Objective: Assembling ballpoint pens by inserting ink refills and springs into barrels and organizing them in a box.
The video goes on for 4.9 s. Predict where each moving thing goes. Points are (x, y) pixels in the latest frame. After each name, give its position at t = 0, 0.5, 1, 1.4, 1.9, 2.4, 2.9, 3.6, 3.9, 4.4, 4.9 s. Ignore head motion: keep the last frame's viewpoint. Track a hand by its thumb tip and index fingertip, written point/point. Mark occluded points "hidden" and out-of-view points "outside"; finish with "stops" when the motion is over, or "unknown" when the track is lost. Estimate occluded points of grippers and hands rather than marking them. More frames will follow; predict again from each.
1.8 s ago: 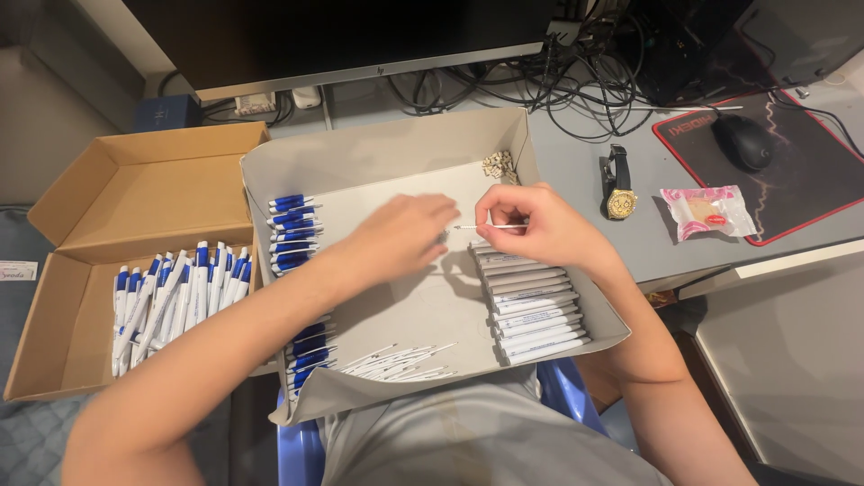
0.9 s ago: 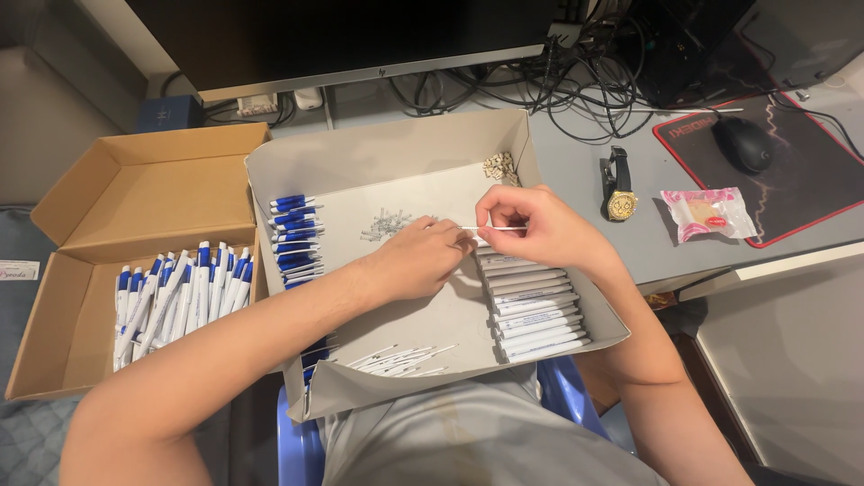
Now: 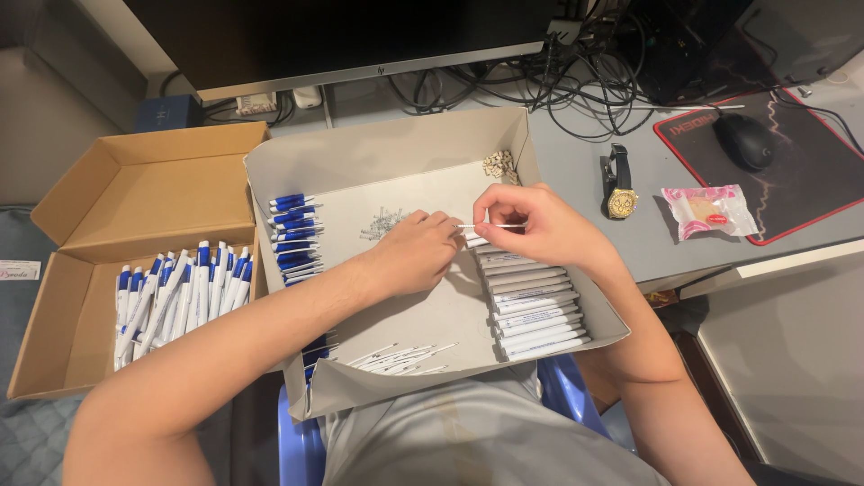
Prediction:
thin white ink refill: (491, 225) (490, 226) (490, 225) (489, 225) (491, 226) (490, 226) (490, 224) (486, 242) (472, 254) (453, 263) (430, 255)
white pen barrel: hidden hidden hidden hidden hidden hidden hidden (439, 252) (442, 267) (441, 274) (422, 274)
left hand: (445, 259)/(440, 256) (445, 261)/(441, 258) (444, 257)/(442, 256) (441, 256)/(440, 251) (450, 255)/(448, 253) (448, 249)/(449, 241) (449, 220)/(450, 208) (438, 256)/(444, 237) (437, 271)/(441, 248) (437, 277)/(446, 246) (430, 282)/(436, 251)
right hand: (482, 230)/(476, 225) (482, 229)/(475, 225) (483, 229)/(475, 225) (482, 229)/(475, 226) (483, 230)/(476, 226) (483, 229)/(475, 226) (483, 227)/(476, 225) (484, 245)/(474, 242) (471, 259)/(460, 264) (469, 260)/(477, 268) (433, 275)/(456, 267)

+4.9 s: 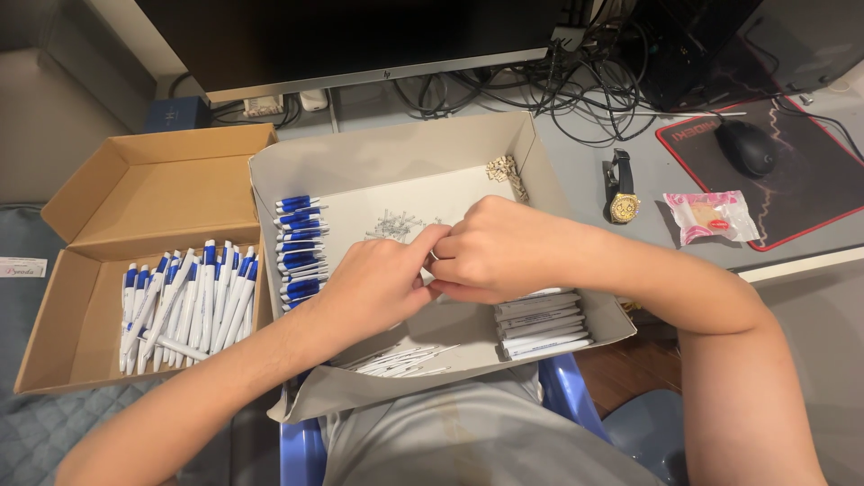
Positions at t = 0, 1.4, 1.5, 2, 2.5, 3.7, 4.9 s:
white pen barrel: (427, 275) (437, 297) hidden hidden hidden hidden hidden
left hand: (434, 283)/(441, 253) (435, 285)/(444, 277) (431, 288)/(444, 279) (430, 294)/(450, 286) stops
right hand: (438, 276)/(461, 269) (459, 185)/(471, 183) (471, 180)/(482, 181) (497, 188)/(500, 180) (506, 185)/(509, 184) (508, 183)/(505, 187) (504, 196)/(489, 189)

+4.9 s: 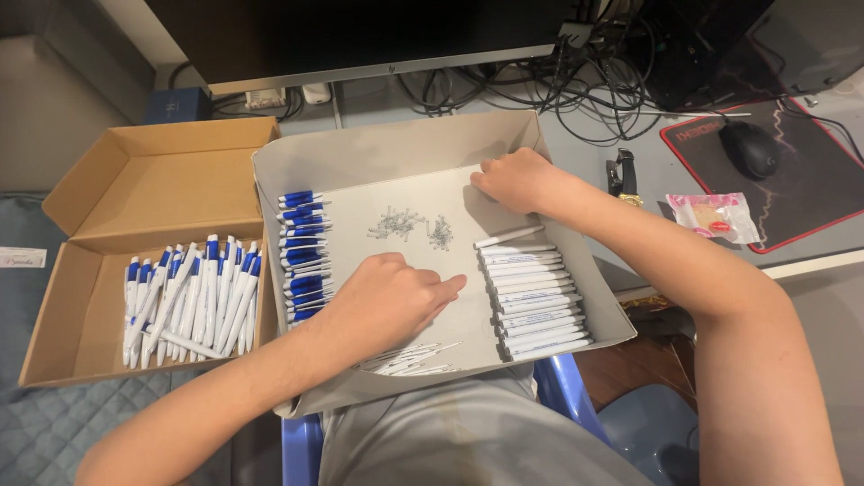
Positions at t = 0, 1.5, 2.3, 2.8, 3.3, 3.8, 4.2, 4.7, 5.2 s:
left hand: (448, 294)/(458, 285) (440, 292)/(440, 292) (435, 293)/(431, 296) (434, 292)/(429, 297) (436, 289)/(433, 290) (433, 292)/(438, 284) (348, 217)/(356, 207) (292, 198)/(295, 208) (301, 222)/(303, 216)
right hand: (507, 192)/(492, 185) (450, 270)/(441, 275) (444, 275)/(439, 277) (444, 276)/(440, 277) (442, 276)/(434, 280) (440, 277)/(439, 283) (438, 275)/(434, 274) (440, 276)/(431, 273) (442, 276)/(437, 279)

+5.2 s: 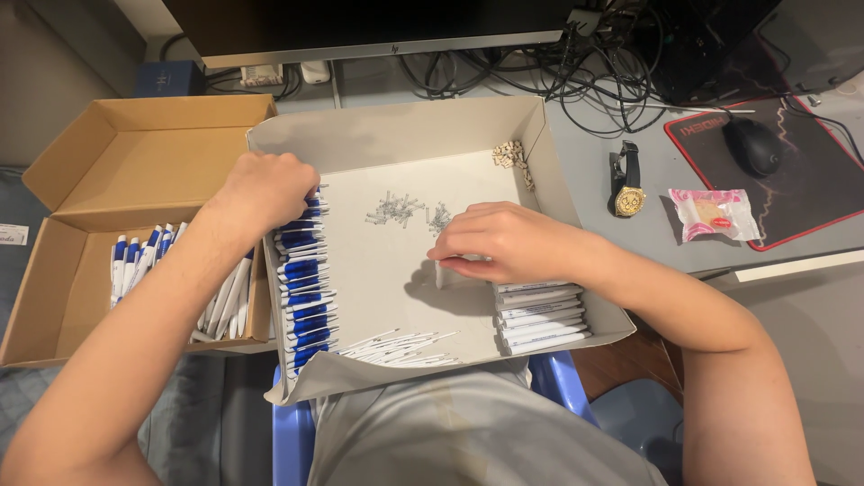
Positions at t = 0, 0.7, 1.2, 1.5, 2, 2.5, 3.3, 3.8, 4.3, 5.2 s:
white pen barrel: (440, 274) (440, 273) (442, 273) (443, 274) (443, 275) (475, 243) (474, 248) (475, 249) (476, 252) (470, 257)
blue pen top with white clicker: hidden hidden hidden hidden (333, 183) (402, 239) (425, 249) (430, 251) (428, 257) (413, 265)
small cream click mechanism piece: hidden hidden (442, 258) (443, 261) (441, 268) (447, 239) hidden hidden hidden hidden
left hand: (297, 205)/(300, 198) (290, 199)/(298, 204) (289, 195)/(299, 203) (291, 196)/(299, 202) (321, 190)/(325, 181) (396, 244)/(402, 235) (417, 253)/(422, 245) (425, 254)/(432, 245) (430, 261)/(435, 253) (419, 264)/(426, 261)
right hand: (444, 261)/(438, 265) (446, 261)/(438, 261) (445, 268)/(440, 266) (445, 270)/(440, 270) (446, 272)/(432, 276) (453, 241)/(433, 250) (448, 250)/(427, 249) (450, 255)/(436, 244) (449, 262)/(463, 246) (450, 274)/(462, 252)

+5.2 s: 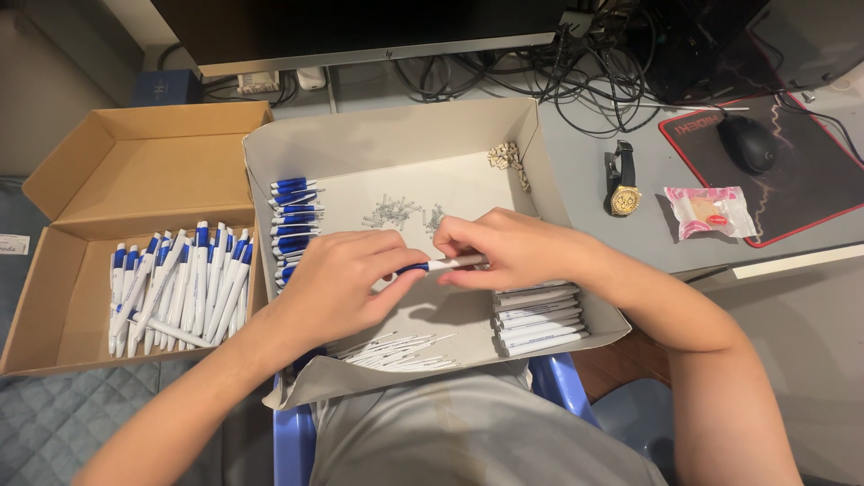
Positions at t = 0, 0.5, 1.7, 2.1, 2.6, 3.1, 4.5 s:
white pen barrel: (466, 261) (445, 265) (454, 270) stops
blue pen top with white clicker: (409, 270) (372, 281) (390, 285) stops
left hand: (415, 269)/(422, 266) (380, 287)/(397, 278) (400, 290)/(413, 279) stops
right hand: (447, 278)/(457, 256) (466, 270)/(461, 254) (491, 266)/(480, 274) (492, 266)/(493, 280) (489, 262)/(510, 283) (492, 266)/(492, 269) (488, 261)/(521, 286)

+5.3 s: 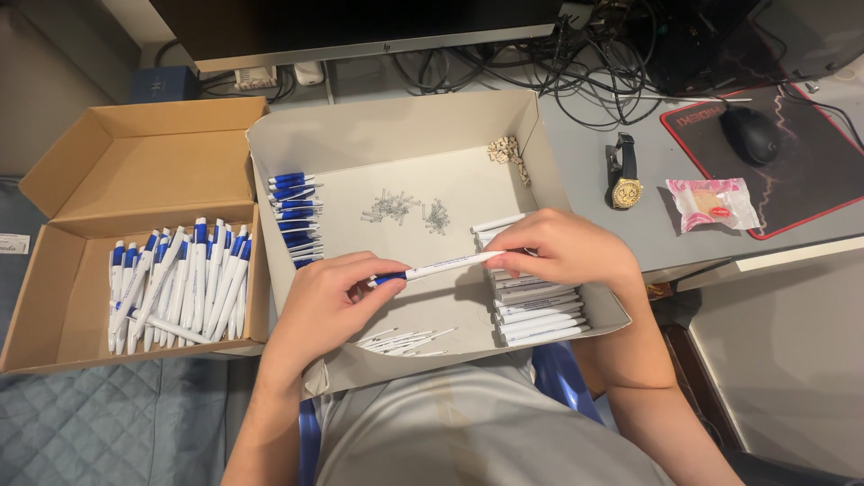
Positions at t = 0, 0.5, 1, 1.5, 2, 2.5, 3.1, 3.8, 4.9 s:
right hand: (492, 257)/(499, 273) (491, 257)/(513, 275) (489, 255)/(521, 280) (491, 254)/(510, 276) (496, 257)/(487, 268) (493, 260)/(490, 273) (491, 257)/(511, 277) (492, 256)/(525, 284) (497, 262)/(487, 268)

